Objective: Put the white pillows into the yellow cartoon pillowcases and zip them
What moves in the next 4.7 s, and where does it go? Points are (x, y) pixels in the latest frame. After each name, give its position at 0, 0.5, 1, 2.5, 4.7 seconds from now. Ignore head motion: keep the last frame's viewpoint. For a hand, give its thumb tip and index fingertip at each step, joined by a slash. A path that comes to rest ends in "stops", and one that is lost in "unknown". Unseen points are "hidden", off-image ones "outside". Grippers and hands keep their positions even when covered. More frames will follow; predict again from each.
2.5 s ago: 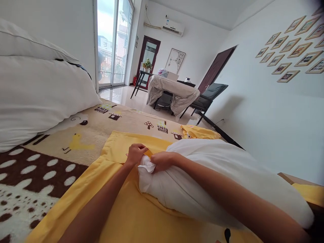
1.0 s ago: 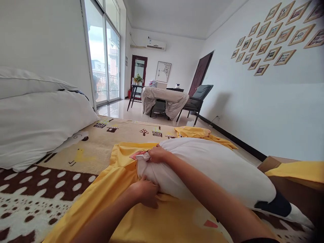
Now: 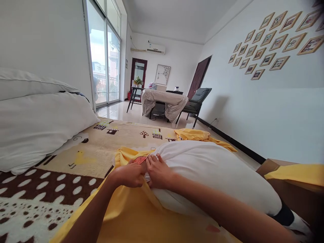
white pillow: (215, 179) (214, 175) (214, 176) (213, 180) (210, 187)
yellow cartoon pillowcase: (133, 208) (138, 212) (147, 210) (138, 197) (133, 199)
left hand: (137, 181)/(136, 182) (145, 190)/(142, 189) (156, 179)/(155, 184) (160, 173)/(156, 181) (153, 162)/(158, 160)
right hand: (146, 184)/(146, 163) (166, 181)/(156, 177) (169, 193)/(159, 195) (161, 158)/(161, 154) (161, 163)/(157, 161)

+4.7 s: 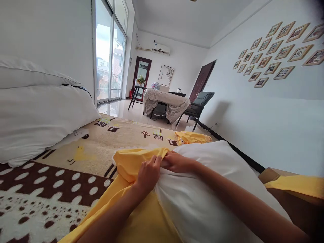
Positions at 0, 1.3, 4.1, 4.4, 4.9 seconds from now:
white pillow: (215, 194) (241, 208) (228, 180) (220, 174) (221, 180)
yellow cartoon pillowcase: (134, 201) (148, 189) (168, 175) (171, 171) (172, 174)
left hand: (156, 164)/(161, 162) (186, 159)/(189, 157) (135, 153)/(133, 158) (141, 157)/(139, 161) (143, 151)/(141, 154)
right hand: (165, 165)/(160, 163) (179, 162)/(177, 156) (174, 155)/(167, 153) (189, 161)/(188, 158) (138, 162)/(137, 159)

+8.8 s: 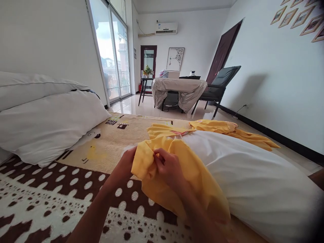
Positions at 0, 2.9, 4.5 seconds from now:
white pillow: (240, 177) (245, 186) (230, 173)
yellow cartoon pillowcase: (183, 174) (173, 168) (167, 173)
left hand: (146, 162)/(148, 159) (117, 148)/(121, 141) (122, 150)/(124, 150)
right hand: (154, 156)/(151, 157) (187, 146)/(190, 148) (129, 152)/(128, 152)

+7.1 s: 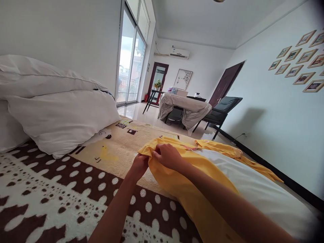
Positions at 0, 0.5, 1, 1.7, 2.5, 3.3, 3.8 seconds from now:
white pillow: (246, 189) (252, 189) (254, 190) (257, 192) (260, 192) (258, 191) (254, 188)
yellow cartoon pillowcase: (190, 184) (191, 185) (191, 186) (194, 185) (197, 182) (191, 185) (188, 182)
left hand: (152, 153)/(154, 149) (150, 159)/(153, 153) (151, 157)/(153, 151) (153, 153)/(153, 157) unknown
right hand: (153, 151)/(157, 154) (154, 155)/(155, 158) (151, 154)/(152, 157) (154, 154)/(153, 157) (154, 163)/(154, 164) (154, 152)/(147, 146) (154, 147)/(153, 148)

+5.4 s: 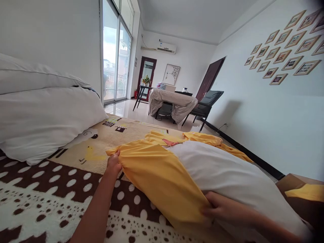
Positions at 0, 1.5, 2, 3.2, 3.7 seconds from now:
white pillow: (220, 179) (232, 181) (234, 181) (225, 180) (229, 186)
yellow cartoon pillowcase: (165, 181) (172, 166) (171, 167) (162, 178) (161, 178)
left hand: (121, 150)/(122, 148) (135, 147)/(134, 146) (127, 146)/(127, 143) (123, 156)/(121, 155) (120, 146)/(118, 147)
right hand: (204, 212)/(199, 213) (199, 174)/(189, 170) (195, 166)/(188, 167) (184, 180)/(174, 176) (209, 231)/(194, 217)

